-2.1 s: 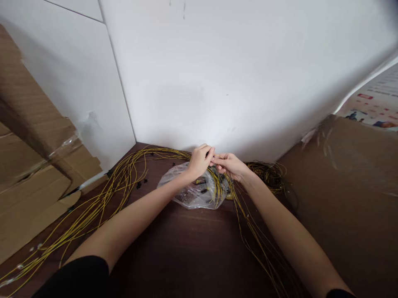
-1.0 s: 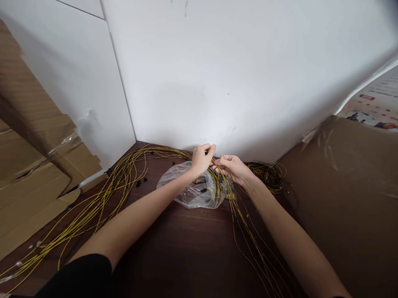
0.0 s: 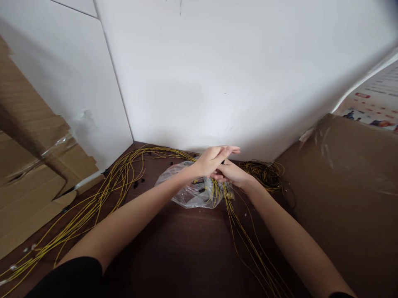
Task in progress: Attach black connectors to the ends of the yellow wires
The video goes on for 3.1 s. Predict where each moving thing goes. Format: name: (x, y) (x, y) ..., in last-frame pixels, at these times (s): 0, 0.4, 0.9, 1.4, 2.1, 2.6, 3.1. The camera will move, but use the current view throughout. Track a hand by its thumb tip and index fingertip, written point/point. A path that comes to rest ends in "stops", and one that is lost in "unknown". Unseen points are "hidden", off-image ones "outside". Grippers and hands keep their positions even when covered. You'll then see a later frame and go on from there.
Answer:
bundle of yellow wires with black connectors: (231, 210) (232, 210) (231, 209) (231, 208) (240, 202) (253, 147) (279, 164)
left hand: (232, 147)/(242, 152) (225, 149)/(233, 147) (223, 150)/(224, 147) (221, 151)/(230, 147) (232, 149)/(225, 155) (195, 121)/(192, 129) (193, 134)/(191, 141)
right hand: (209, 164)/(211, 175) (209, 160)/(211, 172) (210, 158)/(211, 172) (214, 158)/(217, 170) (214, 165)/(216, 170) (274, 156)/(279, 165) (367, 202)/(380, 206)

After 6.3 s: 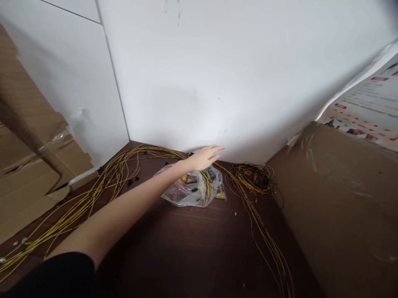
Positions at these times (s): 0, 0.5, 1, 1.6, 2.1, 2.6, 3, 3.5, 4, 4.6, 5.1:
single yellow wire: hidden hidden hidden hidden hidden hidden hidden hidden (122, 200) (147, 204) (156, 199)
left hand: (220, 156)/(225, 149) (176, 174)/(181, 177) (175, 181)/(178, 184) (175, 182)/(182, 171) (176, 182)/(182, 170) (190, 190)/(195, 185) (204, 221)/(207, 224) (125, 208)/(123, 210) (109, 227)/(120, 230) (143, 206)/(147, 204) (149, 207)/(153, 206)

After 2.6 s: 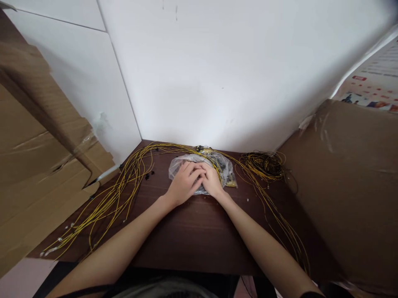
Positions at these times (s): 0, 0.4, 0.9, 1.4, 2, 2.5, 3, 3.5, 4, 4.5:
single yellow wire: hidden hidden hidden (143, 192) (165, 193) (172, 189) (170, 190) (165, 185) (176, 172) (191, 169)
left hand: (202, 179)/(207, 175) (218, 206)/(221, 209) (146, 198)/(145, 200) (136, 213)/(144, 217) (162, 195)/(165, 193) (167, 195)/(170, 195) (166, 193)/(170, 193) (157, 181)/(159, 181) (153, 174)/(155, 175) (152, 175)/(154, 175)
right hand: (200, 170)/(193, 168) (202, 166)/(195, 169) (200, 169)/(194, 171) (197, 172)/(191, 173) (167, 202)/(164, 196) (179, 186)/(177, 186) (172, 191)/(171, 187) (177, 190)/(172, 194) (206, 171)/(198, 172) (235, 159)/(231, 160)

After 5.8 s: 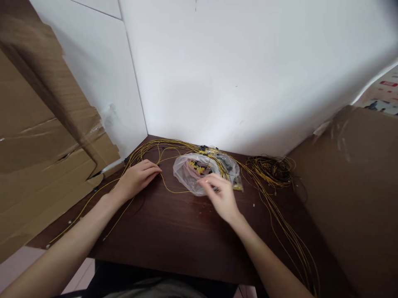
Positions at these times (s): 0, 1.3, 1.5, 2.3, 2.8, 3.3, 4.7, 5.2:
single yellow wire: (177, 192) (226, 163) (235, 165) (228, 191) (212, 204) (217, 212) (243, 204) (244, 204)
left hand: (158, 174)/(162, 173) (158, 173)/(161, 173) (157, 173)/(161, 172) (160, 172)/(165, 171) (207, 173)/(204, 178) (213, 177)/(216, 179) (209, 184)/(218, 187) (210, 185)/(216, 184)
right hand: (203, 183)/(198, 186) (272, 163)/(268, 164) (300, 169)/(298, 170) (276, 164)/(286, 156) (209, 180)/(205, 178) (218, 177)/(218, 179) (228, 175)/(224, 172) (228, 171)/(223, 173)

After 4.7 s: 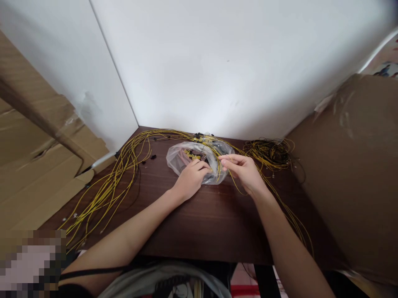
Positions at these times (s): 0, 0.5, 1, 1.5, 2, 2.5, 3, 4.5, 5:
single yellow wire: (238, 189) (239, 189) (239, 190) (233, 189) (232, 191) (232, 191) (229, 196) stops
small black connector: hidden hidden hidden hidden hidden (195, 171) (200, 160) (200, 160) (202, 164)
left hand: (204, 172)/(213, 174) (205, 173)/(212, 171) (206, 171)/(208, 175) (201, 168)/(207, 170) (194, 173)/(203, 176) (197, 176)/(202, 176) (199, 162)/(197, 158) (201, 163)/(200, 159) (205, 168)/(203, 163)
right hand: (222, 161)/(218, 159) (222, 157)/(217, 159) (221, 158)/(218, 161) (215, 162)/(212, 165) (214, 161)/(212, 164) (214, 161)/(212, 165) (211, 163)/(210, 168) (209, 165)/(207, 167) (208, 166)/(208, 170)

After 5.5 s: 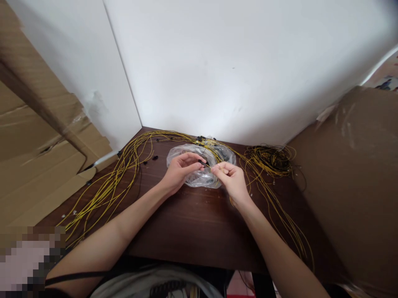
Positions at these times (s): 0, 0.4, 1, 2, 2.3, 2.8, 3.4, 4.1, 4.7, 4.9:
single yellow wire: (231, 202) (231, 202) (230, 202) (227, 202) (225, 201) stops
right hand: (212, 168)/(213, 173) (212, 168)/(213, 173) (212, 168)/(214, 173) (210, 170)/(210, 171) (209, 170)/(210, 167) (209, 170)/(210, 170) (207, 172)/(208, 175) (208, 173)/(209, 167) stops

